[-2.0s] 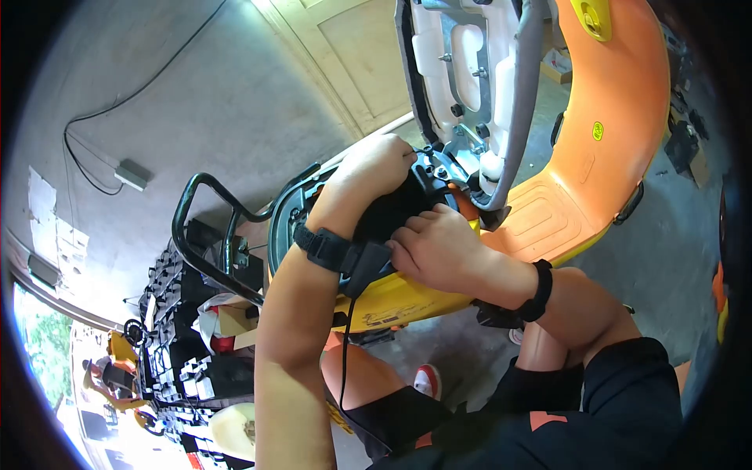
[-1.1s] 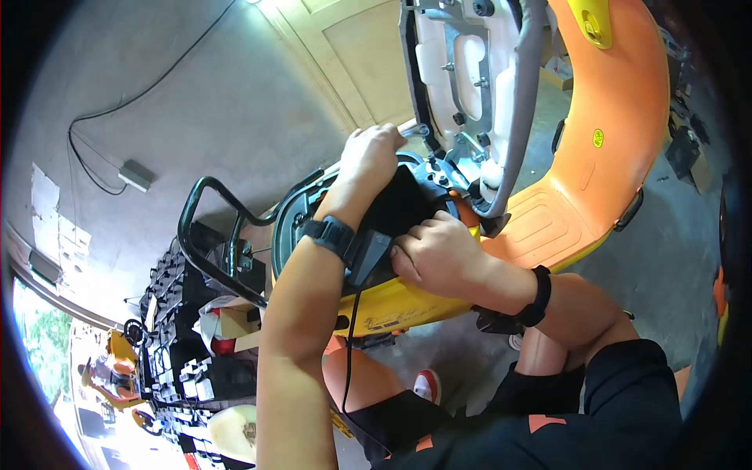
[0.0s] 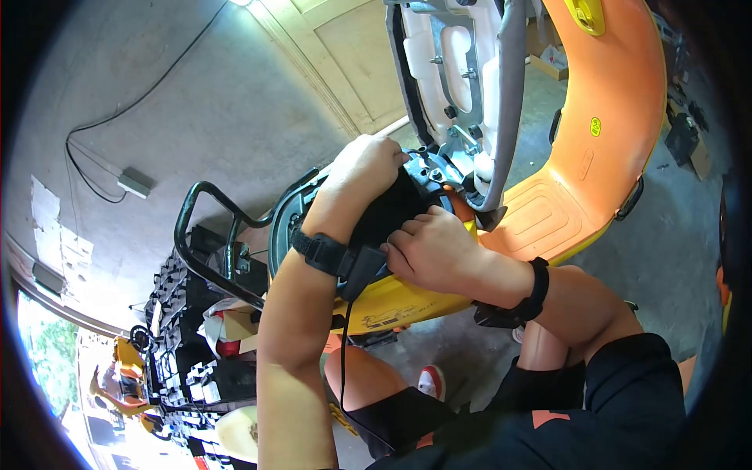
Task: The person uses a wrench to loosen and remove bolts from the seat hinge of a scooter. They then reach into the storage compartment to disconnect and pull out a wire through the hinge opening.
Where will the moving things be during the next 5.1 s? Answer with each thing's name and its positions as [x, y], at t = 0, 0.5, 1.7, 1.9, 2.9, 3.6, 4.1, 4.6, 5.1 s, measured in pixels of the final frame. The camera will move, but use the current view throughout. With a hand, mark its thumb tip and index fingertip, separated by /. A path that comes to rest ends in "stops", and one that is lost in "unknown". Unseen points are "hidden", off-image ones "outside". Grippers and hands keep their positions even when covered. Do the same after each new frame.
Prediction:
small metal socket wrench: [411, 154] [415, 154] [395, 123] [403, 118] [412, 156] [415, 152] [416, 155] [411, 152] [411, 120]
left hand: [402, 159]/[393, 159] [412, 160]/[396, 166] [385, 135]/[382, 135] [393, 128]/[383, 133] [401, 160]/[392, 160] [408, 159]/[399, 157] [412, 162]/[399, 163] [399, 158]/[397, 157] [397, 127]/[395, 128]

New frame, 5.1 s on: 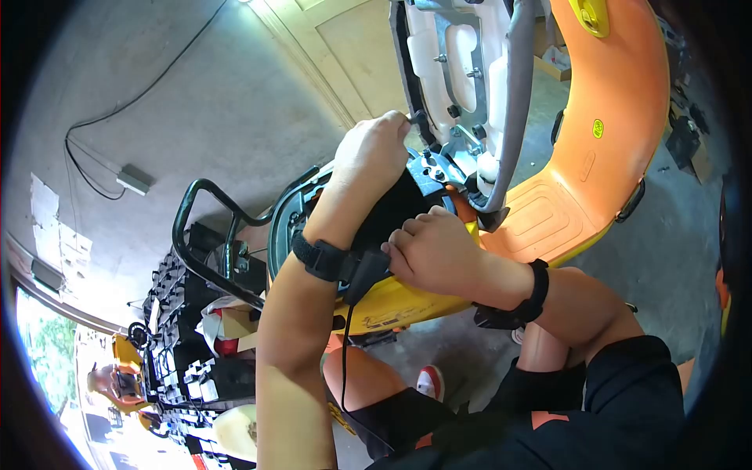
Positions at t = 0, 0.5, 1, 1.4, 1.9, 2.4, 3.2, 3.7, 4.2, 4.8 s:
small metal socket wrench: [414, 119] [418, 152] [422, 149] [422, 150] [416, 151] [400, 110] [418, 152] [412, 152] [394, 110] [420, 151]
left hand: [400, 126]/[398, 127] [408, 155]/[402, 158] [414, 156]/[415, 151] [411, 158]/[414, 161] [403, 162]/[410, 151] [386, 125]/[388, 119] [410, 159]/[404, 160] [403, 160]/[399, 158] [388, 126]/[385, 126] [411, 157]/[417, 152]

